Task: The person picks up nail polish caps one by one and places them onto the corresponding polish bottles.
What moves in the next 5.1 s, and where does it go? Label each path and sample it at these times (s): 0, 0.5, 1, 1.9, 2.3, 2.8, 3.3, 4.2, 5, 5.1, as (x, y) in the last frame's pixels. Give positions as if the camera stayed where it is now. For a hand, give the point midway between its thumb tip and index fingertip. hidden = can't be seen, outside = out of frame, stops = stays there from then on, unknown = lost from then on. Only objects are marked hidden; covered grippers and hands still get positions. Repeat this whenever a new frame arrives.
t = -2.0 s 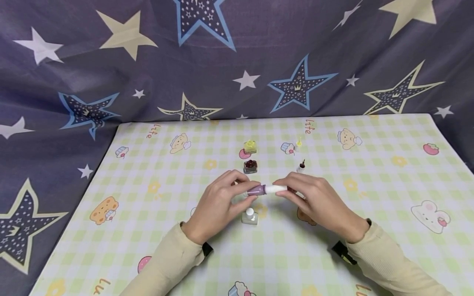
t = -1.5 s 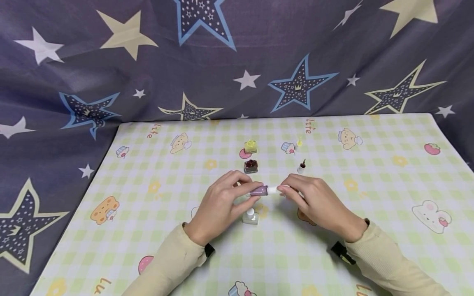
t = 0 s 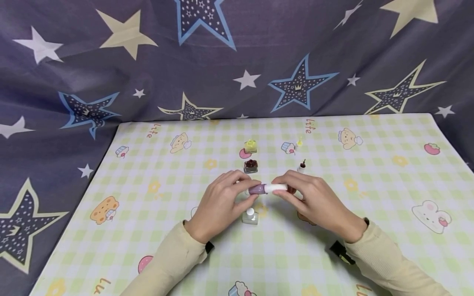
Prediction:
white cap of purple polish: (276, 188) (274, 187) (268, 185) (253, 182) stops
left hand: (253, 190) (251, 188) (249, 189) (246, 191) (248, 192) (242, 190) (237, 181) (241, 167) stops
right hand: (266, 190) (265, 188) (269, 189) (281, 190) (286, 187) (295, 182) (299, 177) (297, 172) stops

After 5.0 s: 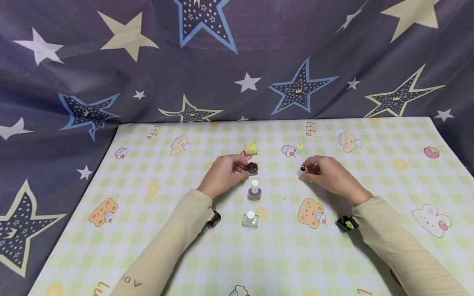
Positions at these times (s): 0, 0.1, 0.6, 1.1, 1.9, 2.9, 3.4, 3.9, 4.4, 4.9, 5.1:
dark red nail polish bottle: (251, 169) (251, 168) (245, 164) (237, 167) (237, 172) (243, 176) (246, 177) (251, 179) stops
white cap with dark red brush: (302, 170) (302, 170) (304, 167) (304, 164) (294, 167) (277, 176) (275, 178) (271, 178) stops
left hand: (243, 170) (243, 170) (238, 167) (231, 169) (232, 171) (239, 175) (243, 177) (248, 178) (250, 178) stops
right hand: (294, 173) (294, 173) (296, 170) (297, 168) (287, 170) (272, 177) (269, 179) (263, 178) stops

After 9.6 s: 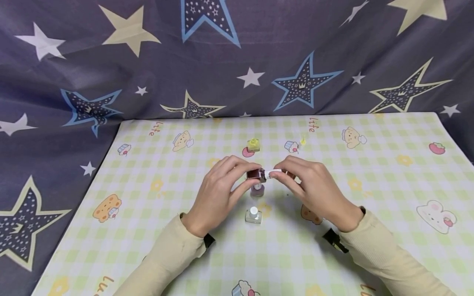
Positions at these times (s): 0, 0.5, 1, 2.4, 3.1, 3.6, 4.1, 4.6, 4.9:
dark red nail polish bottle: (256, 174) (254, 174) (256, 174) (255, 171) (253, 164) (252, 161) (254, 164) stops
white cap with dark red brush: (273, 173) (272, 173) (272, 173) (272, 168) (266, 160) (260, 157) (258, 157) (256, 160) (255, 161)
left hand: (254, 175) (252, 175) (255, 175) (254, 170) (250, 162) (246, 160) (246, 163) (246, 167) (246, 167)
right hand: (265, 176) (263, 175) (265, 177) (263, 170) (265, 160) (272, 161) (280, 165) (287, 164) (291, 162)

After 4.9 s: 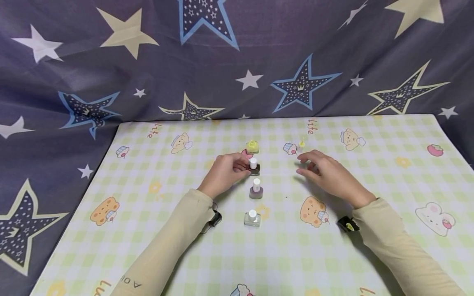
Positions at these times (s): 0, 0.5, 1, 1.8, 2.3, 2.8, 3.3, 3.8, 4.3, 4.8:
yellow nail polish bottle: (253, 147) (253, 147) (253, 147) (253, 147) (252, 148) (248, 145) (244, 145) (245, 149) (245, 157) (247, 165)
white cap with yellow brush: (301, 146) (301, 146) (301, 146) (300, 147) (301, 147) (304, 146) (307, 142) (301, 146) (292, 155) (283, 163)
left hand: (245, 169) (237, 166) (236, 155) (244, 149) (243, 149) (241, 147) (238, 146) (239, 148) (240, 157) (243, 164)
right hand: (290, 164) (295, 160) (297, 155) (293, 149) (293, 150) (295, 148) (296, 144) (291, 147) (281, 157) (274, 166)

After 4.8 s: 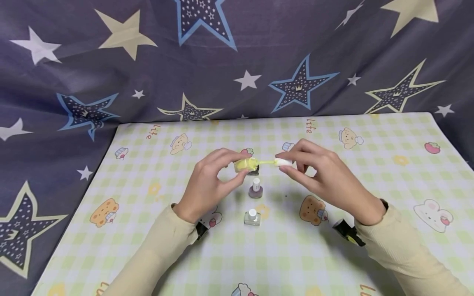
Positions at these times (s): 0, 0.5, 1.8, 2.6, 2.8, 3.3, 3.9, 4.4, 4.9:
yellow nail polish bottle: (246, 164) (248, 170) (257, 174) (251, 174) stops
white cap with yellow brush: (281, 162) (277, 168) (271, 172) stops
left hand: (242, 163) (244, 169) (254, 173) (250, 174) (249, 175) stops
right hand: (273, 165) (268, 169) (268, 176) stops

